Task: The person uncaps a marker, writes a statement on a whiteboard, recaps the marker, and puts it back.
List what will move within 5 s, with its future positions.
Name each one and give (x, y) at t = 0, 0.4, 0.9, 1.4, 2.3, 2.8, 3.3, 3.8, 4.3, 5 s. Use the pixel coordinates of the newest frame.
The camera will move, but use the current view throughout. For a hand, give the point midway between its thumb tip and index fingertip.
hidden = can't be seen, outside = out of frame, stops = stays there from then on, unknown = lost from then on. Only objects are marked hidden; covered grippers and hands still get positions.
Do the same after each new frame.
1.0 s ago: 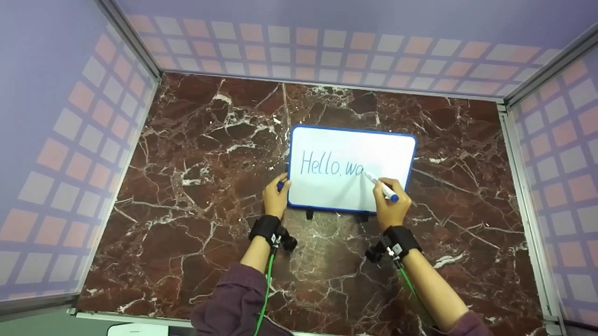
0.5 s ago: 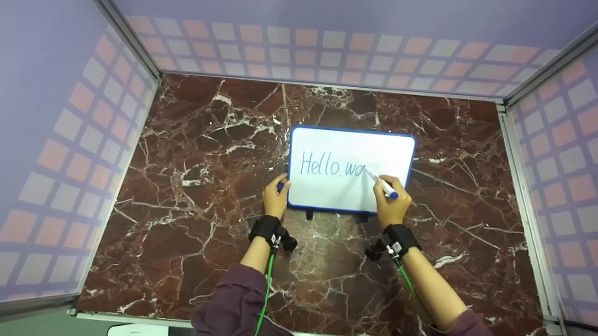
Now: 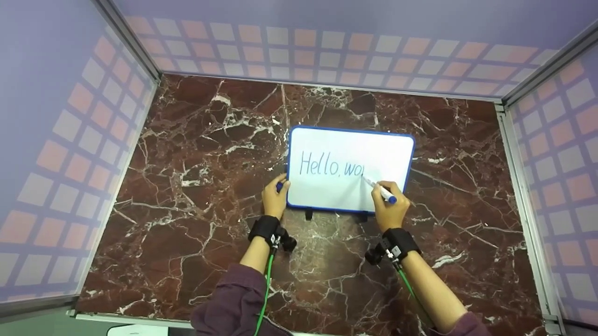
white marker with blue end: (379, 189) (379, 188) (384, 184) (390, 180) (387, 187) (388, 190) (395, 187) (391, 187) (394, 188) (396, 186)
right hand: (375, 181) (375, 181) (379, 176) (385, 172) (381, 178) (383, 181) (393, 180) (386, 179) (390, 180) (392, 178)

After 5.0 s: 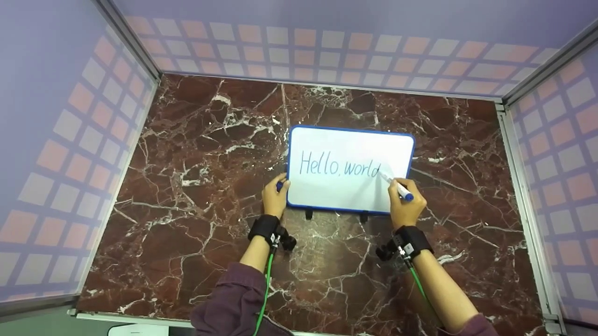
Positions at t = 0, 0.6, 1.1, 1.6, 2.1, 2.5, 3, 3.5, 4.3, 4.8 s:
white marker with blue end: (396, 185) (403, 187) (403, 183) (402, 189) (414, 177) (395, 173) (377, 190) (374, 192) (375, 194) (374, 198)
blue marker cap: (279, 185) (279, 185) (279, 185) (280, 186) (277, 181) (305, 173) (332, 188) (340, 190) stops
left hand: (284, 173) (284, 174) (284, 174) (284, 174) (281, 166) (309, 165) (330, 181) (339, 185) (343, 188) (349, 187)
right hand: (392, 177) (399, 177) (399, 174) (398, 181) (413, 169) (400, 168) (380, 182) (373, 186) (376, 192) (375, 198)

